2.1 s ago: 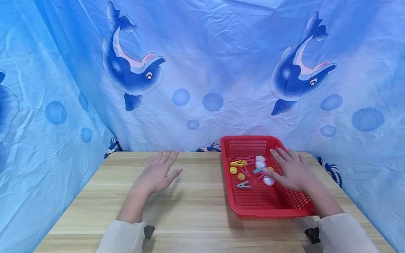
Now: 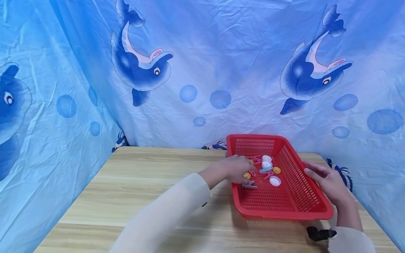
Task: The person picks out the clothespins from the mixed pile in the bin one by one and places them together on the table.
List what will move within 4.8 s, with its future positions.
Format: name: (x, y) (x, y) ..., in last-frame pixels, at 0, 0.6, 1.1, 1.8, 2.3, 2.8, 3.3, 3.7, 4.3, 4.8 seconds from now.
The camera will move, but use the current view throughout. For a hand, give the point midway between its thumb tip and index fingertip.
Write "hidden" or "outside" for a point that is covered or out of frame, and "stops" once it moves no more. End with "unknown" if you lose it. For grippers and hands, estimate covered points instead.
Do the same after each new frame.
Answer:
gray clothespin: (249, 186) (251, 185) (253, 187) (258, 190) (259, 189) (263, 179) (253, 164) (230, 153) (182, 159) (153, 168)
left hand: (251, 181) (251, 187) (251, 189) (255, 192) (256, 192) (262, 183) (252, 166) (227, 155) (180, 162) (148, 171)

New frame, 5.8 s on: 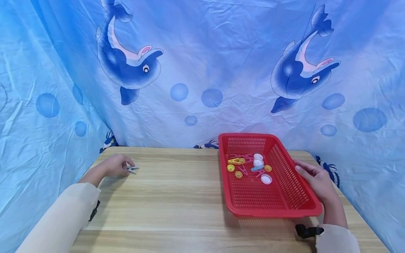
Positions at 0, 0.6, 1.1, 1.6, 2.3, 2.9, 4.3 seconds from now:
gray clothespin: (132, 169) (132, 167) (131, 166) (126, 166) stops
left hand: (125, 172) (130, 173) (130, 170) (125, 170) (123, 166) (149, 148) (231, 154)

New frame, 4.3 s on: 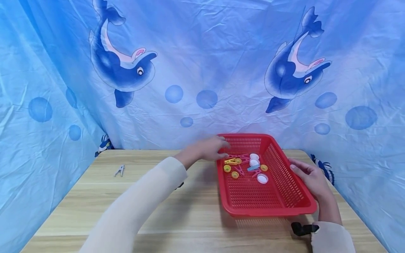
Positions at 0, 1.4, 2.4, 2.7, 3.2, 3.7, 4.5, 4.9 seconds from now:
pink clothespin: (239, 170) (239, 170) (244, 173) (245, 174) (247, 173) (248, 160) (224, 144) (204, 146)
left hand: (227, 154) (238, 174) (242, 177) (242, 179) (243, 178) (246, 163) (223, 146) (202, 150)

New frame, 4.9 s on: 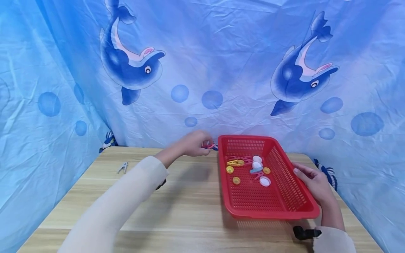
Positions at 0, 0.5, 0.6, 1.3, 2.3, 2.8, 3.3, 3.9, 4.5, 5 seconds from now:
pink clothespin: (209, 146) (189, 152) (183, 154) (161, 162) (138, 162) (138, 166) (135, 165) stops
left hand: (206, 150) (186, 156) (181, 157) (159, 165) (137, 164) (137, 169) (134, 169) (133, 169) (133, 164) (151, 155)

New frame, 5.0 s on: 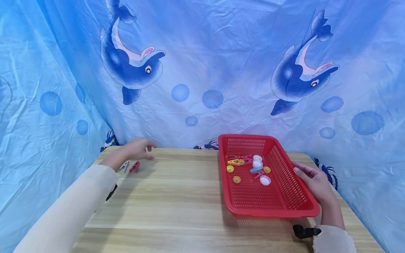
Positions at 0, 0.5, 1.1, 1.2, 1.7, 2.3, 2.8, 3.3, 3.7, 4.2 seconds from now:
left hand: (152, 154) (180, 149) (212, 151) (217, 153) (241, 164) (252, 174) (252, 176) (253, 180) stops

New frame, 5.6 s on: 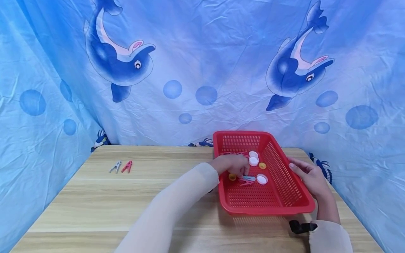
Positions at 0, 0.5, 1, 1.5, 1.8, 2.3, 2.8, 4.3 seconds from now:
pink clothespin: (247, 183) (247, 183) (249, 183) (248, 182) (252, 174) (252, 154) (238, 145) (175, 145)
left hand: (242, 180) (244, 184) (245, 186) (244, 186) (248, 178) (252, 159) (237, 147) (173, 146)

